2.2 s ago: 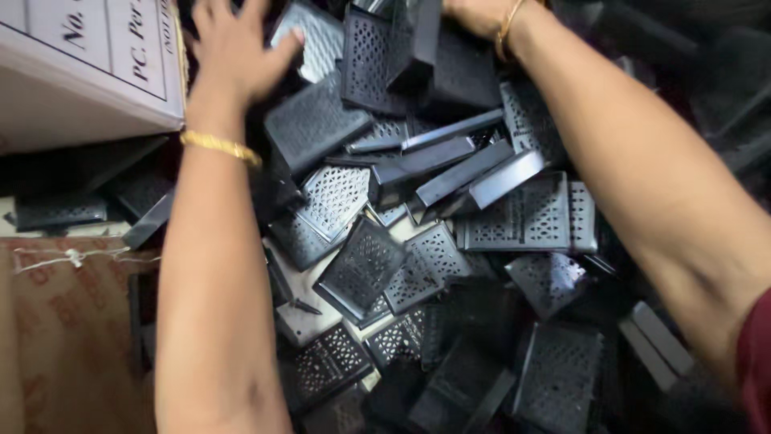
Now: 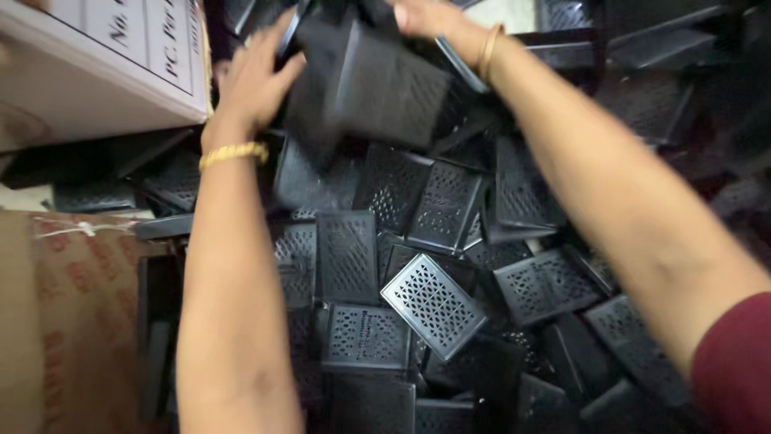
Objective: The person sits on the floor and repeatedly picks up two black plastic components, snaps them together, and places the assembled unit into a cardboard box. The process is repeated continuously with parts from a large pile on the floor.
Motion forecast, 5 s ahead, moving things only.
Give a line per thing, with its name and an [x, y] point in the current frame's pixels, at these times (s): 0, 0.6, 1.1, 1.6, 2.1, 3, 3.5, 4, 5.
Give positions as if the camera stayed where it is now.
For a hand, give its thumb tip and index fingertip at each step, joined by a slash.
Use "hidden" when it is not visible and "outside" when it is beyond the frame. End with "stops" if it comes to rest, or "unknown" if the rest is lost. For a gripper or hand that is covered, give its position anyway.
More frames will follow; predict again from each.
bunch of black plastic parts: [361, 78] [367, 327] outside hidden hidden hidden hidden hidden hidden
left hand: [307, 59]/[288, 12] [315, 312]/[314, 267] outside outside outside outside outside outside outside
right hand: [374, 17]/[347, 6] [381, 349]/[346, 290] outside outside/[558, 431] outside outside outside outside outside

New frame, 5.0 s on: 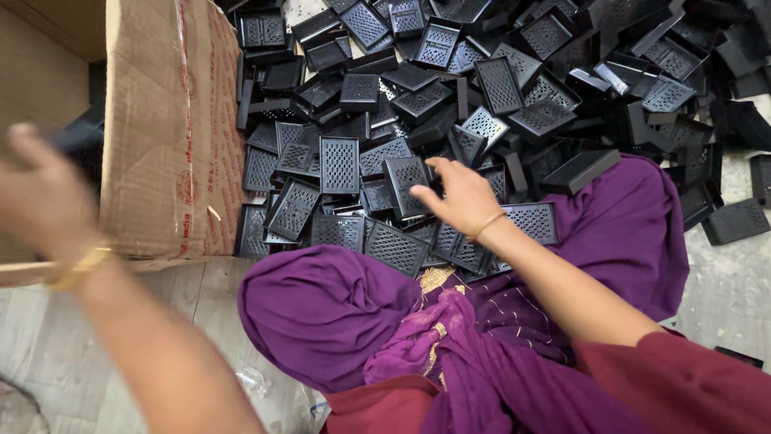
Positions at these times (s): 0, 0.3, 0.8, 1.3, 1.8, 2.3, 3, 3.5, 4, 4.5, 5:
black perforated plastic case half: [340, 165] [341, 164] [394, 191] [394, 185] [387, 180] [406, 179] hidden hidden hidden hidden hidden
black perforated plastic case half: [407, 187] [410, 185] [406, 184] [402, 178] [392, 175] [409, 169] hidden hidden hidden hidden hidden
black perforated plastic case half: hidden hidden hidden hidden hidden hidden hidden [349, 192] [351, 196] [371, 194] [375, 192]
black perforated plastic case half: hidden hidden hidden hidden hidden hidden hidden hidden [421, 179] [399, 180] [386, 188]
left hand: [80, 142]/[66, 119] [331, 150]/[296, 121] [376, 186]/[380, 160] [387, 187]/[389, 167] [374, 176]/[386, 165] [368, 177]/[360, 149] [346, 188]/[325, 143] [309, 191]/[315, 151] [306, 178]/[338, 148] [338, 173]/[364, 148] [347, 171]/[366, 146]
right hand: [414, 191]/[429, 158] [409, 211]/[419, 157] [406, 218]/[407, 156] [416, 201]/[400, 159] [420, 206]/[408, 172] [440, 196]/[431, 163] [439, 259]/[434, 199] [443, 224]/[446, 218] [430, 209]/[424, 201] [390, 208]/[408, 179] [380, 218]/[387, 166]

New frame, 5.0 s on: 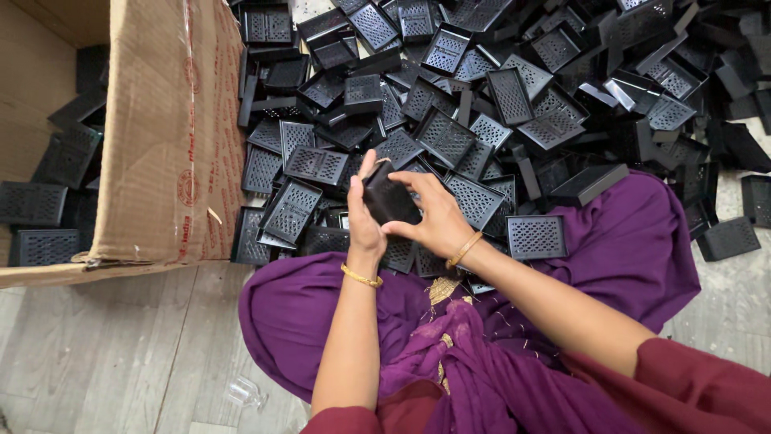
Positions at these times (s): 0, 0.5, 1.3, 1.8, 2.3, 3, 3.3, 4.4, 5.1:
black perforated plastic case half: [382, 200] [387, 202] [380, 218] [406, 216] [14, 127] hidden hidden hidden hidden
black perforated plastic case half: [393, 197] [397, 197] [383, 212] [408, 205] [19, 120] hidden hidden hidden hidden
black perforated plastic case half: hidden hidden hidden hidden hidden [318, 173] [311, 190] [392, 201] [398, 188]
black perforated plastic case half: hidden hidden hidden hidden hidden [338, 123] [381, 148] [408, 170] [406, 183]
left hand: [353, 178]/[373, 153] [353, 181]/[377, 156] [332, 186]/[365, 193] [363, 185]/[376, 192] [34, 122]/[18, 108] [304, 202]/[295, 197] [303, 181]/[291, 156] [361, 170]/[395, 154] [370, 176]/[394, 147]
right hand: [387, 228]/[396, 175] [388, 233]/[398, 178] [400, 250]/[403, 212] [434, 225]/[425, 206] [440, 209]/[435, 184] [354, 150]/[336, 138] [405, 155]/[402, 140] [410, 205]/[412, 174] [399, 214]/[414, 162]

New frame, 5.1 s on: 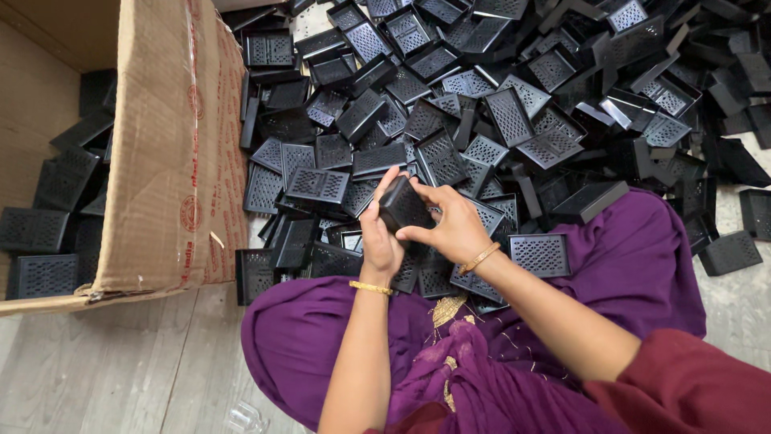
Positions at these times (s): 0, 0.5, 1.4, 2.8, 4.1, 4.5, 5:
black perforated plastic case half: hidden hidden hidden hidden hidden [297, 202] [344, 190]
left hand: [371, 199]/[394, 169] [352, 193]/[370, 187] unknown
right hand: [400, 237]/[414, 184] [415, 231]/[418, 188] [460, 193]/[460, 169] [403, 202]/[400, 171] [422, 199]/[424, 166] [389, 173]/[400, 135] [407, 196]/[411, 158]

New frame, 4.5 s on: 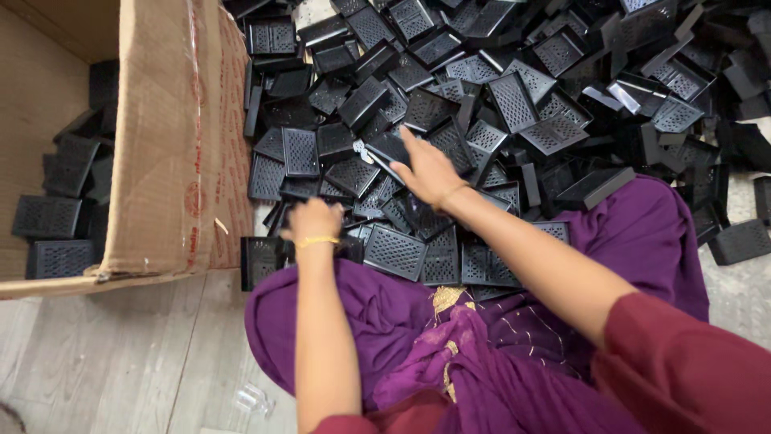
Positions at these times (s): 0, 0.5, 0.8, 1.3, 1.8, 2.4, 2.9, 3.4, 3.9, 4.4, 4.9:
black perforated plastic case half: [301, 193] [346, 181] [359, 195] [375, 202] [380, 203] [387, 196] [384, 193] hidden hidden hidden hidden
black perforated plastic case half: hidden [412, 167] [391, 157] [387, 185] [389, 196] [391, 189] [387, 187] hidden hidden hidden hidden
black perforated plastic case half: hidden hidden hidden [400, 144] [400, 144] [400, 144] [400, 144] [400, 144] [404, 143] [391, 209] [410, 210]
left hand: [339, 209]/[323, 205] [316, 181]/[295, 155] [314, 175]/[345, 144] [350, 174]/[371, 146] [352, 179]/[373, 147] [351, 174]/[365, 161] [344, 168]/[364, 165] [63, 105]/[69, 106] [392, 143]/[376, 116] [358, 179]/[384, 159] [401, 175]/[408, 162]
right hand: [393, 164]/[404, 125] [411, 186]/[415, 148] [388, 182]/[396, 145] [382, 202]/[395, 168] [386, 216]/[393, 178] [393, 214]/[396, 164] [410, 209]/[400, 176] [450, 189]/[448, 163] [464, 238]/[444, 188] [470, 195]/[454, 166] [467, 179]/[458, 167]

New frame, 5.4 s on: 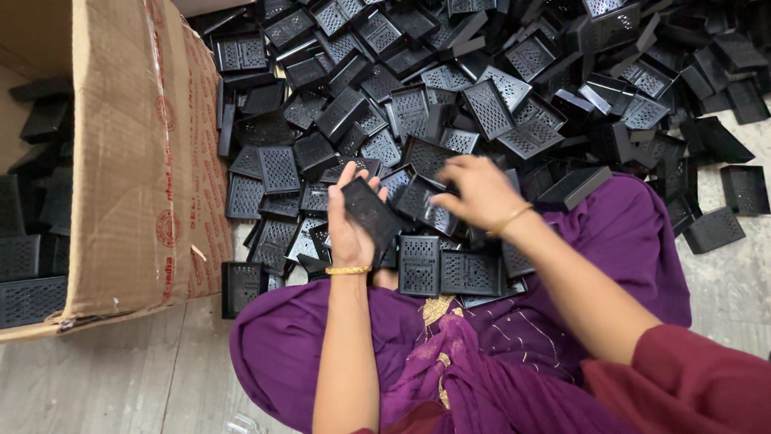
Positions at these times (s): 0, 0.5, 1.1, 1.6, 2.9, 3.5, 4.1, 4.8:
black perforated plastic case half: [371, 212] [398, 201] [394, 208] [388, 201] hidden hidden hidden hidden
black perforated plastic case half: [430, 160] [417, 143] [390, 183] [393, 192] hidden hidden hidden hidden
black perforated plastic case half: hidden hidden hidden hidden [352, 169] [342, 163] [365, 186] [375, 195]
black perforated plastic case half: hidden hidden hidden hidden [408, 189] [414, 169] [378, 180] [382, 189]
left hand: [328, 188]/[352, 165] [375, 202]/[376, 169] [370, 199]/[375, 182] [350, 190]/[364, 167] outside [384, 185]/[373, 164] [363, 199]/[352, 177] [372, 195]/[374, 184]
right hand: [434, 201]/[441, 177] [435, 159]/[452, 139] [411, 207]/[401, 176] [417, 229]/[407, 186] [456, 203]/[451, 167] [421, 191]/[419, 158] [387, 209]/[384, 169] [398, 220]/[387, 180]

